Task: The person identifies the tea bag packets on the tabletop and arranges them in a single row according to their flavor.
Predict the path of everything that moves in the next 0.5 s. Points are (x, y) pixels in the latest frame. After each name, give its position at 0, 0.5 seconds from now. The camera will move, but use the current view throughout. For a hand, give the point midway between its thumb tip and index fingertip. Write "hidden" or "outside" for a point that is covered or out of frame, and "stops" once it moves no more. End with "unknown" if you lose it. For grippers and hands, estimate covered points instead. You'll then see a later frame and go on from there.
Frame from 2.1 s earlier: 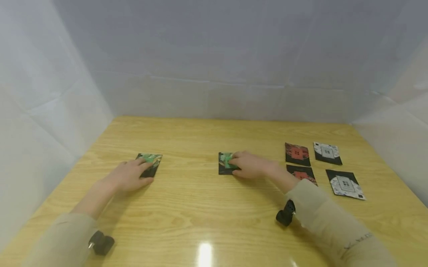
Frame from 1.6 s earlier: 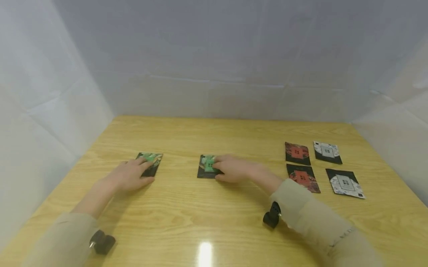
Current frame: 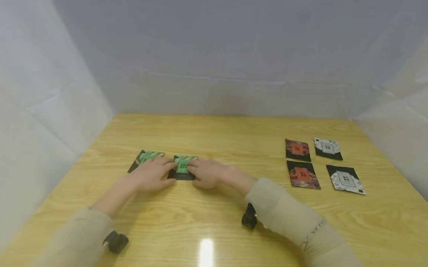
right hand: (184, 173) (198, 163)

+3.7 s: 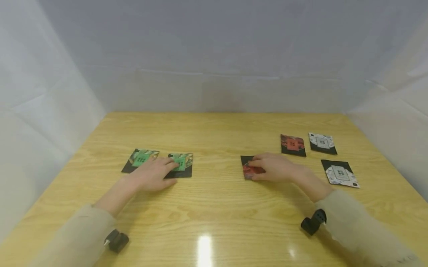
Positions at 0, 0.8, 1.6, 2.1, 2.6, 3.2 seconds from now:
red and black tea packet: (255, 167) (237, 167) (223, 165) (222, 166) stops
right hand: (244, 171) (226, 168) (212, 167) (215, 168) (217, 167) (220, 164)

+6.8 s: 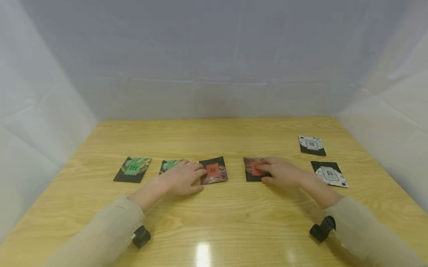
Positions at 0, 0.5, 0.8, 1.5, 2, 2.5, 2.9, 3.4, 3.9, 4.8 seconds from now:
red and black tea packet: (257, 169) (249, 171) stops
white and black tea packet: (329, 174) (329, 174) (329, 174) (329, 174) (329, 174) (329, 174) (329, 174) (332, 172) (331, 172) (313, 169)
right hand: (251, 171) (244, 173) (242, 173) (243, 173) (255, 169) (277, 167) (300, 166) (319, 173) (316, 171) (294, 169)

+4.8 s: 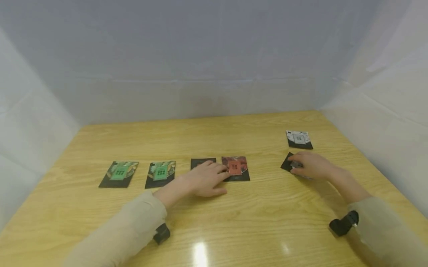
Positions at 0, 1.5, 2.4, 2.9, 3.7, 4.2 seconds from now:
white and black tea packet: (299, 164) (278, 167) (271, 168) stops
right hand: (281, 165) (269, 165) (262, 168) (260, 172) (274, 156) (290, 144)

